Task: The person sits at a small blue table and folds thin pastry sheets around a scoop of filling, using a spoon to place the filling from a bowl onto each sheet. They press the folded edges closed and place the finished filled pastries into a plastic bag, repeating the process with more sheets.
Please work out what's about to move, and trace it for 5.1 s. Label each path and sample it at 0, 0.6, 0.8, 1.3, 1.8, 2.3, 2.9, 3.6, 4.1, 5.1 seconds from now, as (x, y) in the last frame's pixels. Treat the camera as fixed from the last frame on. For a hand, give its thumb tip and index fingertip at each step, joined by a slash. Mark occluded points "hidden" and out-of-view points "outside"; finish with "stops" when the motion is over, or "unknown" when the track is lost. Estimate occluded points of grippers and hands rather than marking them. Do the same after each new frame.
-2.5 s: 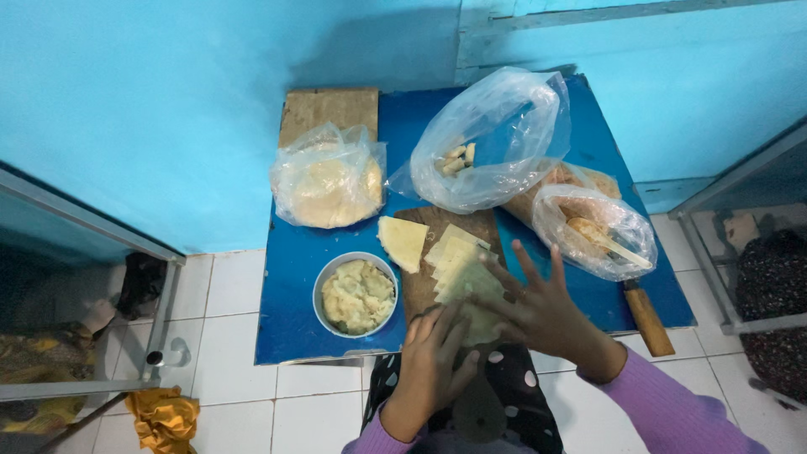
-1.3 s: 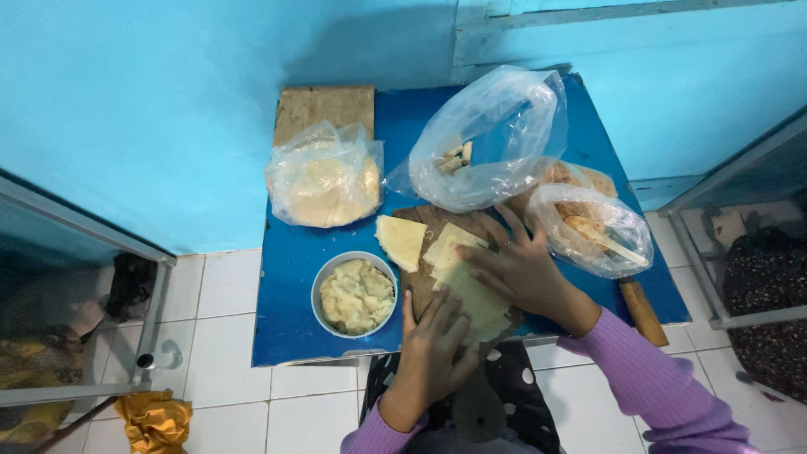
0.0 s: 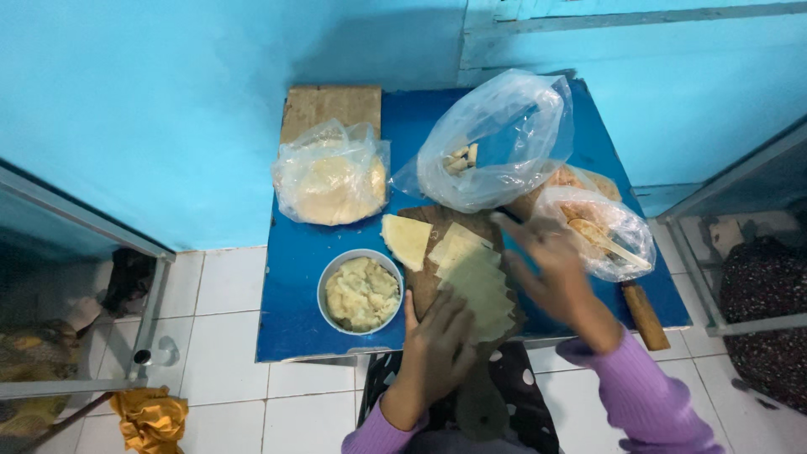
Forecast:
pale plastic spoon: (614, 247) (604, 243) (609, 243) (609, 244) (607, 268) (479, 317) (618, 251) (596, 246) stops
left hand: (470, 340)/(468, 315) (461, 342)/(443, 314) (462, 338)/(444, 323) (454, 333)/(443, 309) (450, 330)/(436, 300) (447, 324)/(433, 297) (465, 330)/(459, 305) (469, 332)/(465, 308) (468, 334)/(466, 307) (466, 336)/(468, 299)
right hand: (512, 257)/(504, 220) (610, 255)/(634, 214) (617, 249)/(651, 211) (616, 239)/(643, 217) (641, 280)/(667, 265) (519, 331)/(545, 318) (622, 255)/(665, 241) (499, 330)/(528, 287) (483, 335)/(494, 321) (483, 342)/(487, 323)

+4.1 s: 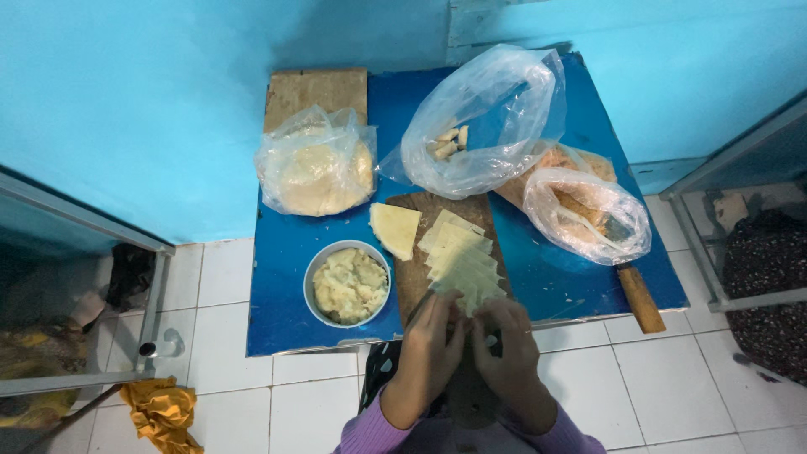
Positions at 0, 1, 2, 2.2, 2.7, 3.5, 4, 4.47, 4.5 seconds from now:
thin pastry sheet: (470, 306) (467, 306) (464, 301) (461, 299) (461, 290) (459, 280) (484, 274) (470, 294) (470, 294)
left hand: (461, 321)/(458, 295) (459, 323)/(459, 287) (457, 316)/(460, 294) (449, 314)/(457, 283) (453, 305)/(460, 274) (448, 296)/(451, 265) (464, 304)/(442, 256) (467, 305)/(435, 254) (462, 305)/(431, 255)
right hand: (477, 322)/(486, 308) (477, 329)/(481, 310) (477, 313)/(486, 266) (478, 307)/(481, 276) (471, 310)/(473, 283) (470, 298)/(467, 271) (496, 283)/(521, 236) (485, 304)/(493, 247) (484, 306)/(493, 245)

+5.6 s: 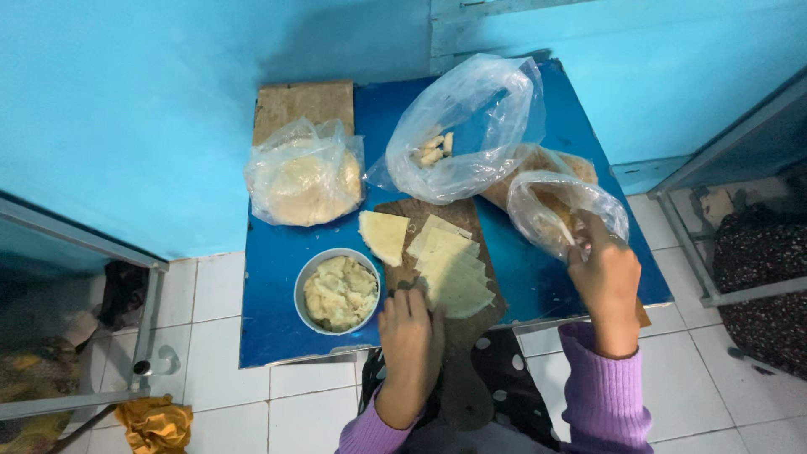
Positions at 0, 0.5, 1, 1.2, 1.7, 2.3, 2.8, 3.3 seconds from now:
pale plastic spoon: (579, 233) (585, 229) (611, 238) (562, 261) (465, 293) (598, 234) (577, 227) (577, 227)
left hand: (440, 311)/(421, 300) (438, 304)/(419, 299) (437, 302)/(426, 288) (433, 303)/(422, 288) (432, 300)/(425, 288) (444, 298)/(440, 295) stops
right hand: (573, 245)/(579, 215) (582, 223)/(592, 208) (643, 244)/(666, 242) (603, 270)/(622, 262) (513, 311)/(532, 302) (611, 246)/(644, 237) (482, 307)/(498, 270) (466, 306)/(479, 278)

